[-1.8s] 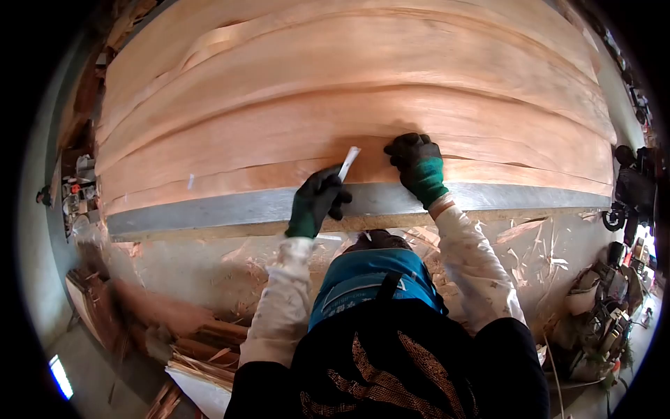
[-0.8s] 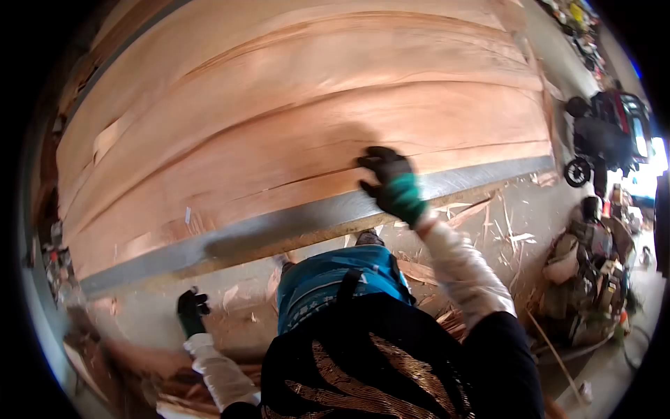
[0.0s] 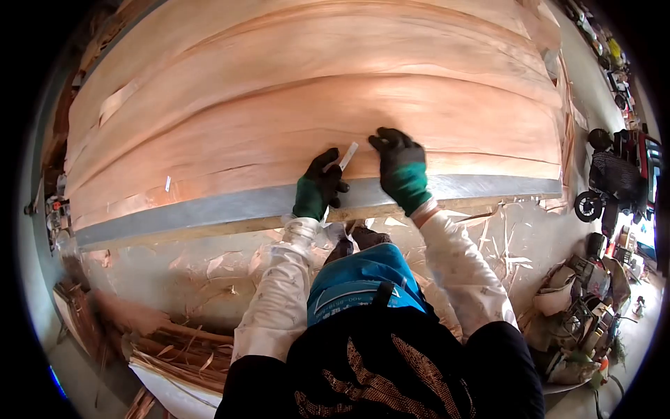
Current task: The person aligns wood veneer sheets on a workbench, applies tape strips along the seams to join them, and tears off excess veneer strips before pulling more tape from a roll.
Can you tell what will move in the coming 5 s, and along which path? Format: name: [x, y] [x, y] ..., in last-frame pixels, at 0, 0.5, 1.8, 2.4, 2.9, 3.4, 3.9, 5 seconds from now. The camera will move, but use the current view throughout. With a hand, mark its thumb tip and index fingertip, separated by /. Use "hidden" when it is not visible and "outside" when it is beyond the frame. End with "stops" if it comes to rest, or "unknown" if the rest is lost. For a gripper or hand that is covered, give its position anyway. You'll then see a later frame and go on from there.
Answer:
white paper tape strip: [348, 156] [305, 151] [562, 168] [529, 163] [490, 182] [428, 210] [220, 293] hidden
wide wood veneer sheet: [309, 50] [309, 50] [309, 50] [309, 50] [309, 50] [309, 50] [309, 50] [254, 80]
left hand: [338, 169]/[336, 156] [280, 159]/[280, 170] [546, 172]/[543, 164] [506, 168]/[501, 169] [510, 167]/[501, 161] [399, 211]/[393, 210] [192, 271]/[195, 267] [198, 239]/[188, 249]
right hand: [382, 156]/[374, 141] [370, 176]/[362, 157] [564, 169]/[563, 161] [556, 181]/[554, 164] [515, 175]/[512, 159] [502, 174]/[496, 159] [484, 115]/[472, 107] [289, 59]/[286, 27]

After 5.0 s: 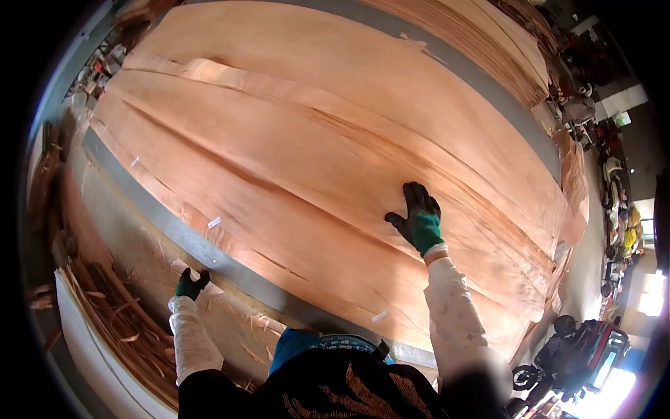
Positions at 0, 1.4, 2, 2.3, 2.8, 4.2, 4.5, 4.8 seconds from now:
wide wood veneer sheet: [340, 178] [275, 215] [379, 281] stops
long narrow veneer strip: [351, 113] [351, 113] [351, 113] [351, 113] [446, 165] [451, 165] [452, 157] [464, 183]
left hand: [207, 275]/[189, 269] [209, 276]/[191, 266] [196, 216]/[184, 204] [356, 164]/[359, 143] [450, 168]/[453, 154] [450, 178]/[441, 168] [462, 158]/[459, 150] [481, 188]/[485, 190]
right hand: [390, 217]/[409, 184] [298, 282]/[298, 279] [380, 302]/[381, 286] [403, 319]/[405, 306] [415, 337]/[415, 329] [456, 309]/[456, 297] [459, 299]/[457, 284] [470, 276]/[464, 259]

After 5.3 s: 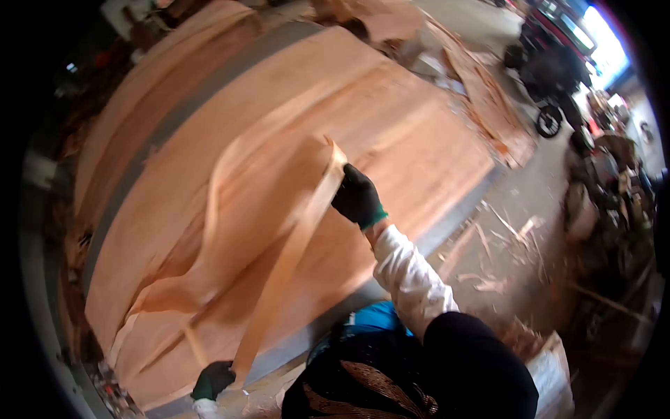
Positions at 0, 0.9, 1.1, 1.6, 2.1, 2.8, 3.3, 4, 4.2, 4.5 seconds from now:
long narrow veneer strip: [288, 262] [398, 252] [402, 248] [387, 266] [351, 309] [314, 313] [295, 320] [220, 368] [223, 375] [222, 368]
left hand: [233, 374]/[231, 365] [277, 348]/[274, 346] [288, 343]/[284, 345] [285, 339]/[282, 344] [286, 356]/[280, 358] [271, 333]/[264, 341] [274, 329]/[267, 334] [191, 388]/[191, 383] [193, 396]/[193, 395] [195, 383]/[191, 384]
right hand: [349, 166]/[335, 165] [480, 176]/[488, 176] [482, 173]/[492, 173] [481, 172]/[491, 171] [482, 169]/[485, 166] [482, 169]/[484, 166] [412, 222]/[405, 214] [305, 310]/[307, 309] [307, 309]/[308, 307] [312, 301]/[315, 301]

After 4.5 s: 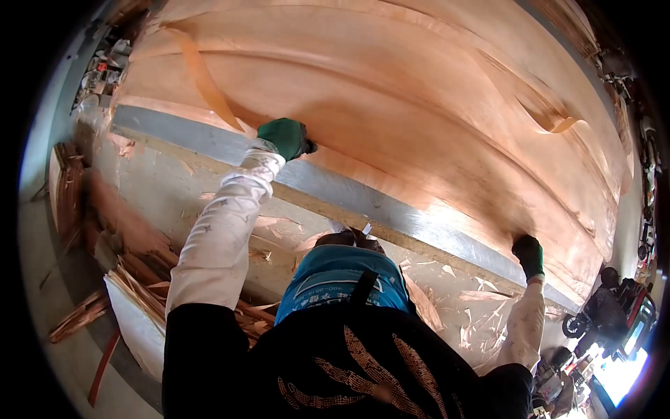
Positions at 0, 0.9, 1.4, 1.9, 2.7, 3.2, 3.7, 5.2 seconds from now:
white paper tape strip: [367, 227] hidden hidden hidden hidden hidden hidden [250, 226]
long narrow veneer strip: [366, 173] [296, 152] [245, 126] [214, 163] [215, 151] [220, 141] [262, 155] [186, 110]
left hand: [312, 146]/[297, 139] [198, 103]/[208, 74] [135, 79]/[137, 81] [103, 122]/[102, 123] [115, 103]/[117, 99] [130, 93]/[128, 79] [111, 101]/[105, 96] [243, 229]/[260, 217]
right hand: [518, 245]/[520, 247] [372, 176]/[377, 179] [383, 185]/[389, 183] [382, 181]/[386, 182] [371, 165]/[386, 178] [380, 171]/[391, 180] [375, 175]/[380, 182] [242, 251]/[238, 242]

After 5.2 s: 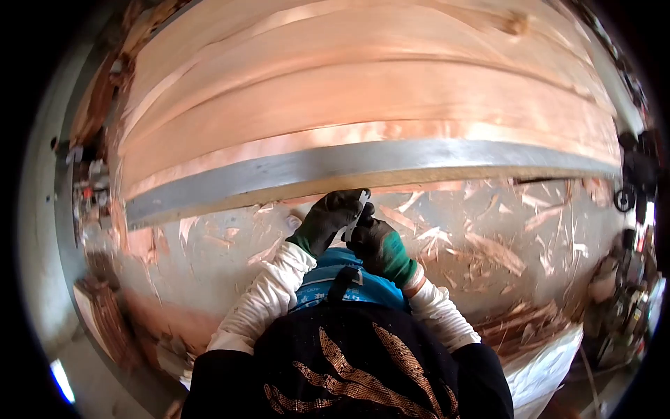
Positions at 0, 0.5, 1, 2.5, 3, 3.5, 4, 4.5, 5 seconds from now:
white paper tape strip: [356, 214] [181, 210] [127, 229] [129, 226] [157, 182] [168, 210] [176, 219] [264, 154] [281, 135]
left hand: [358, 211]/[367, 194] [181, 225]/[172, 198] [122, 225]/[124, 221] [128, 232]/[132, 233] [154, 194]/[157, 186] [165, 186]/[167, 176] [170, 219]/[176, 222] [254, 169]/[259, 158] [274, 148]/[275, 138]
right hand: [356, 245]/[350, 237] [190, 210]/[184, 203] [124, 199]/[123, 194] [118, 199]/[115, 195] [176, 168]/[172, 161] [174, 179]/[169, 170] [210, 158]/[208, 151] [311, 131]/[305, 126] [299, 129]/[294, 120]

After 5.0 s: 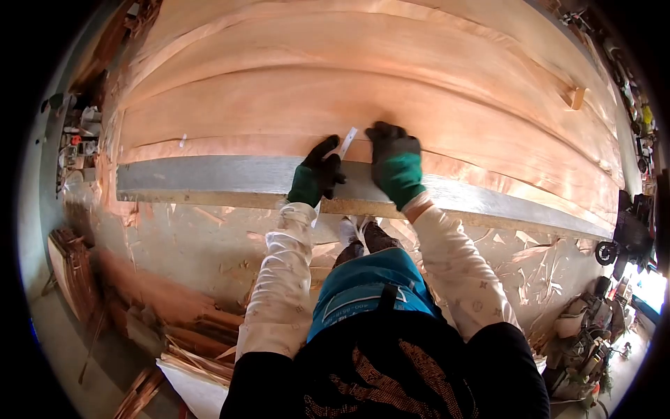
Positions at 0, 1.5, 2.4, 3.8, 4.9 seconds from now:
white paper tape strip: [348, 144] [509, 235] [575, 224] [602, 230] [599, 237]
left hand: [338, 158]/[336, 144] [516, 196]/[509, 177] [576, 232]/[571, 225] [604, 236]/[600, 232] [600, 241]/[597, 239]
right hand: [376, 147]/[370, 134] [515, 199]/[516, 181] [583, 211]/[584, 206] [604, 222]/[605, 219] [618, 233]/[619, 228]

